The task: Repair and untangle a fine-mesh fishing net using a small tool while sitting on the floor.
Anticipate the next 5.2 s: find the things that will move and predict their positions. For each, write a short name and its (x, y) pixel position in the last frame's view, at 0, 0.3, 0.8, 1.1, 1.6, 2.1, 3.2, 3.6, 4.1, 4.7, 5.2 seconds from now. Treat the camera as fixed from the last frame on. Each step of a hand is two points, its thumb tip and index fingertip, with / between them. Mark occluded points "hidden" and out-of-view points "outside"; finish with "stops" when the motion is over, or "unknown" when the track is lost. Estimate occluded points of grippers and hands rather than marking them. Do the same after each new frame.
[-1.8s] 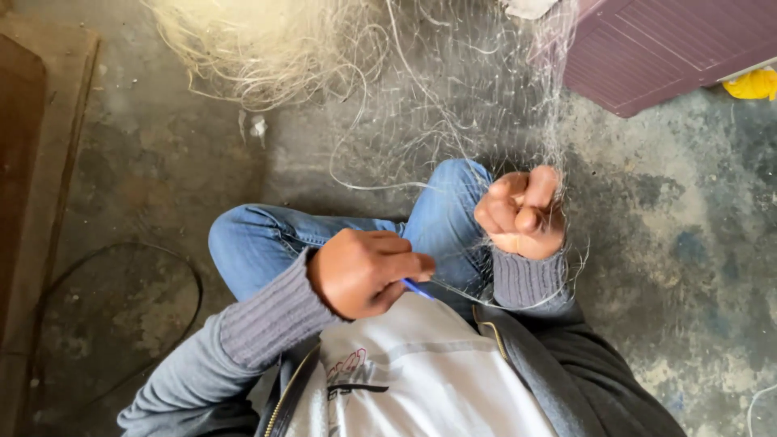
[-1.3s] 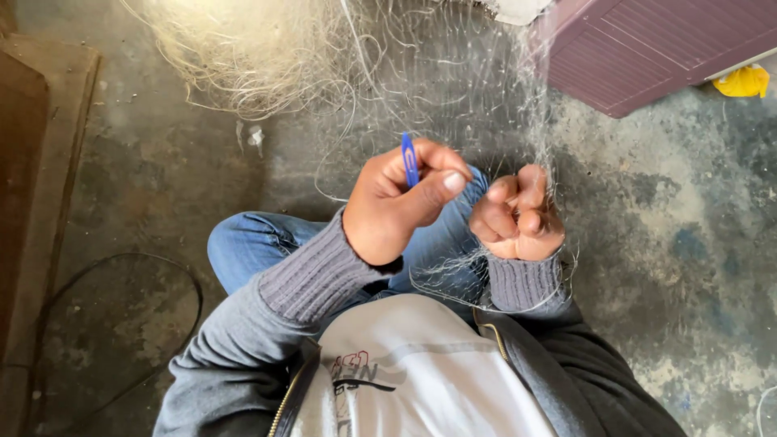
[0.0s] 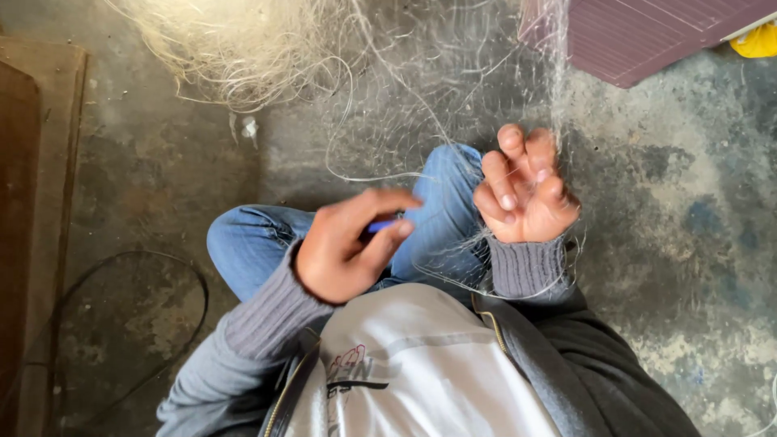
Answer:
blue netting needle: (381, 226) (449, 170) (436, 181) (470, 167) (488, 199) (176, 166) (571, 201) (518, 83) (490, 213) (368, 79) (404, 136)
fine-mesh fishing net: (480, 79) (489, 82) (498, 81) (485, 80) (476, 72) (530, 49) (500, 41) (514, 32) (464, 45) (463, 29) (464, 47)
left hand: (411, 223)/(421, 200) (474, 183)/(473, 174) (422, 189)/(420, 170) (449, 174)/(453, 165) (474, 196)/(486, 182) (235, 183)/(225, 152) (577, 222)/(583, 197) (496, 71)/(518, 41) (477, 210)/(487, 180) (357, 88)/(362, 78) (369, 93)/(392, 99)
right hand: (555, 187)/(543, 180) (566, 200)/(552, 188) (544, 194)/(551, 183) (536, 207)/(540, 194) (524, 196)/(525, 184) (566, 159)/(581, 147) (503, 173)/(529, 158) (494, 169)/(519, 166) (491, 188)/(507, 179) (497, 198)/(513, 188) (501, 201)/(518, 191)

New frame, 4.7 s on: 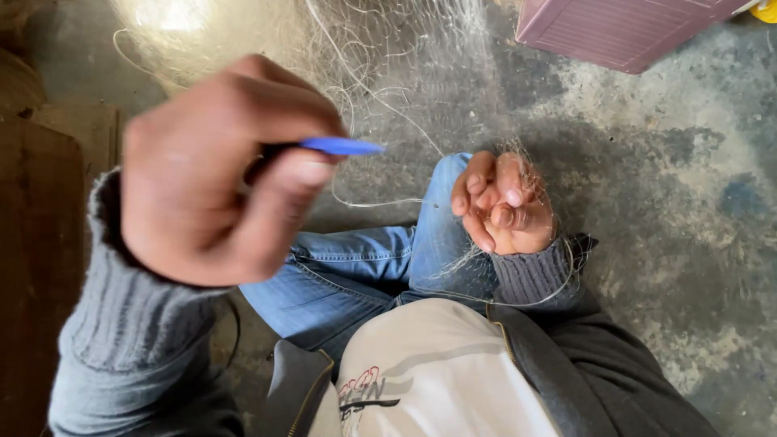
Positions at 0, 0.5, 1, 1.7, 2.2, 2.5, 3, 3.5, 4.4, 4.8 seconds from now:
blue netting needle: (334, 146) (390, 175) (370, 146) (341, 200) (317, 248) (325, 234) (460, 262) (474, 234) (423, 270) (381, 313)
fine-mesh fishing net: (431, 73) (440, 82) (438, 77) (441, 87) (452, 96) (460, 95) (458, 99) (443, 102) (450, 114) (444, 107)
left hand: (321, 159)/(331, 142) (352, 139)/(374, 142) (358, 100)/(377, 101) (369, 165)/(367, 168) (361, 223)/(361, 221) (372, 205)/(373, 214) (469, 276)/(466, 246) (453, 235)/(465, 225) (423, 278)/(433, 268) (417, 328)/(438, 315)
right hand: (495, 217)/(510, 205) (499, 221)/(515, 208) (496, 242)/(510, 219) (498, 245)/(506, 221) (511, 232)/(520, 211) (514, 230)/(529, 208) (522, 246)/(519, 207) (521, 241)/(499, 222) (539, 221)/(517, 215) (487, 243)/(511, 217)

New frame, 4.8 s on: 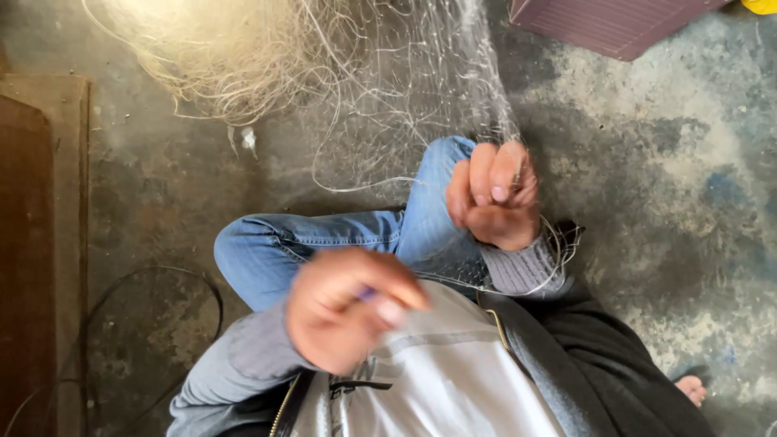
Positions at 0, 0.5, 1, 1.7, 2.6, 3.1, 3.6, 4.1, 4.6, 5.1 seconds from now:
blue netting needle: (367, 294) (459, 193) (454, 197) (367, 340) (378, 105) (329, 144) (364, 131) (393, 136) (370, 136) (322, 113)
fine-mesh fishing net: (437, 79) (436, 80) (434, 84) (450, 76) (465, 61) (440, 66) (444, 68) (443, 71) (439, 71) (450, 72)
left hand: (403, 309)/(425, 296) (433, 201)/(449, 187) (429, 199)/(441, 195) (361, 330)/(380, 336) (407, 118)/(409, 118) (301, 141)/(324, 143) (393, 135)/(396, 118) (437, 143)/(433, 139) (427, 132)/(422, 127) (353, 115)/(370, 103)
right hand: (478, 224)/(502, 198) (511, 224)/(494, 201) (511, 230)/(489, 204) (533, 184)/(514, 181) (614, 165)/(563, 168) (547, 169)/(526, 163) (526, 184)/(515, 171) (508, 193)/(505, 181) (505, 192)/(503, 181) (537, 175)/(529, 166)

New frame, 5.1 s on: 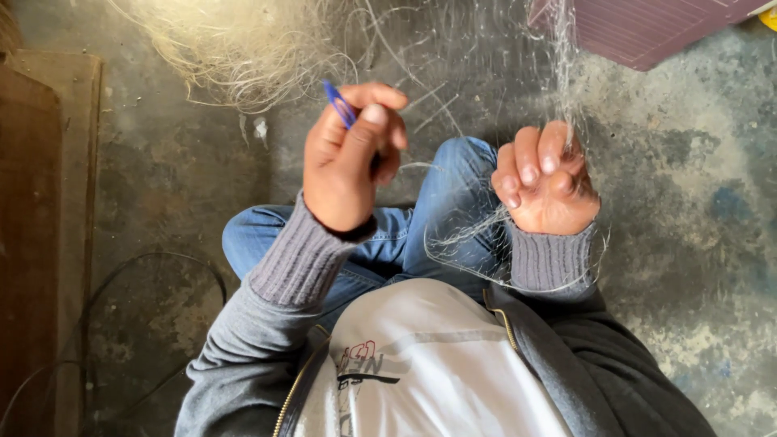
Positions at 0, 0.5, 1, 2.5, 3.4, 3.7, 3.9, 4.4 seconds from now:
blue netting needle: (341, 107) (276, 128) hidden (471, 379) stops
fine-mesh fishing net: (480, 73) (498, 75) (504, 68) (456, 66) (444, 65) (458, 61) (472, 58) (495, 47)
left hand: (379, 111)/(396, 99) (301, 117)/(333, 90) (519, 430)/(510, 408) (323, 141)/(338, 132) (292, 142)/(308, 132) (334, 138)/(335, 138) (351, 132)/(352, 138) (330, 73)/(313, 46)
right hand: (559, 181)/(550, 171) (594, 167)/(584, 159) (627, 206)/(601, 188) (565, 132)/(536, 127) (474, 146)/(474, 140) (537, 128)/(530, 131) (575, 142)/(564, 146) (565, 158)/(559, 157)

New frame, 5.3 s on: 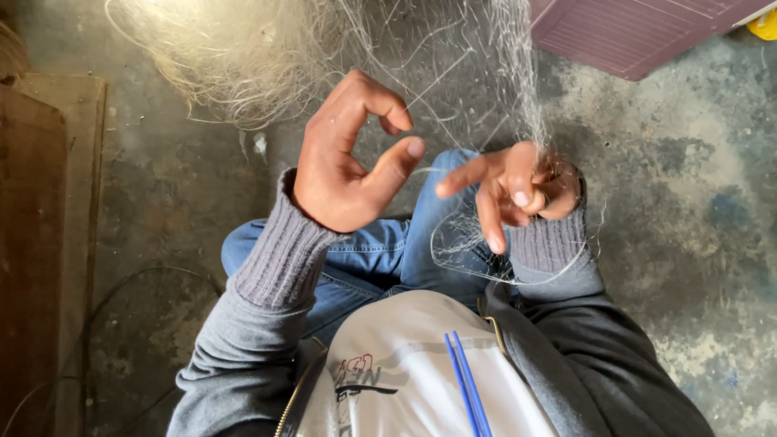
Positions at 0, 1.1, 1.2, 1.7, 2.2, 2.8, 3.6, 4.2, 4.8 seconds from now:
fine-mesh fishing net: (455, 73) (453, 75) (455, 77) (462, 78) (466, 79) (469, 79) (482, 83) stops
left hand: (412, 134)/(399, 133) (350, 115)/(354, 115) (343, 115)/(349, 114) (345, 113)/(352, 94) (338, 104)/(346, 96) (308, 86)/(287, 42) (397, 151)/(394, 131) (453, 147)/(458, 146) (386, 82)/(390, 92)
right hand: (533, 201)/(522, 202) (536, 170)/(527, 169) (537, 165)/(528, 165) (528, 167)/(521, 164) (572, 152)/(533, 155) (641, 175)/(571, 161) (590, 181)/(585, 152) (540, 184)/(544, 165) (549, 154)/(565, 148)

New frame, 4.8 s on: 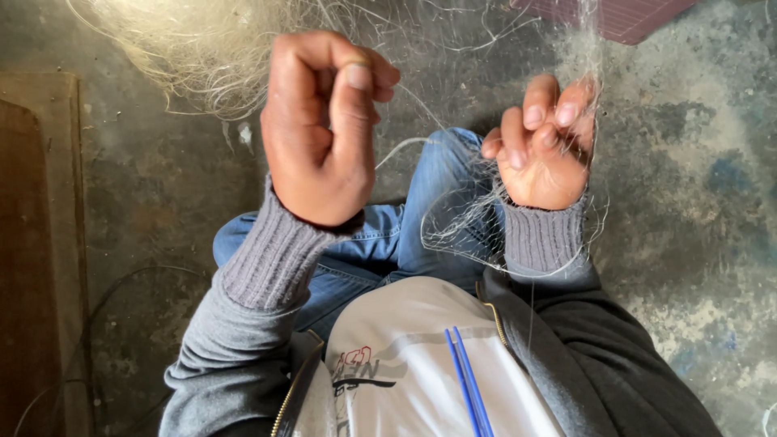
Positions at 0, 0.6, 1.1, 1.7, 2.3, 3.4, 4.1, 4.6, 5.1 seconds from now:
fine-mesh fishing net: (467, 61) (461, 67) (465, 62) (458, 71) (459, 112) (473, 103) (477, 52) (457, 70) (464, 62)
metal nail clipper: hidden hidden hidden hidden hidden hidden (397, 280) (423, 159) (345, 156)
left hand: (352, 65)/(359, 76) (268, 60)/(276, 62) (173, 28)/(179, 27) (184, 125)/(195, 125) (386, 264)/(386, 255) (374, 253)/(371, 251) (400, 285)/(399, 286) (448, 163)/(445, 147) (388, 149)/(384, 154)
right hand: (540, 132)/(557, 125) (536, 129)/(549, 119) (508, 167)/(530, 122) (519, 190)/(520, 143) (498, 219)/(497, 172) (634, 129)/(487, 106) (654, 146)/(508, 91) (495, 152)/(478, 150) (534, 133)/(516, 135)

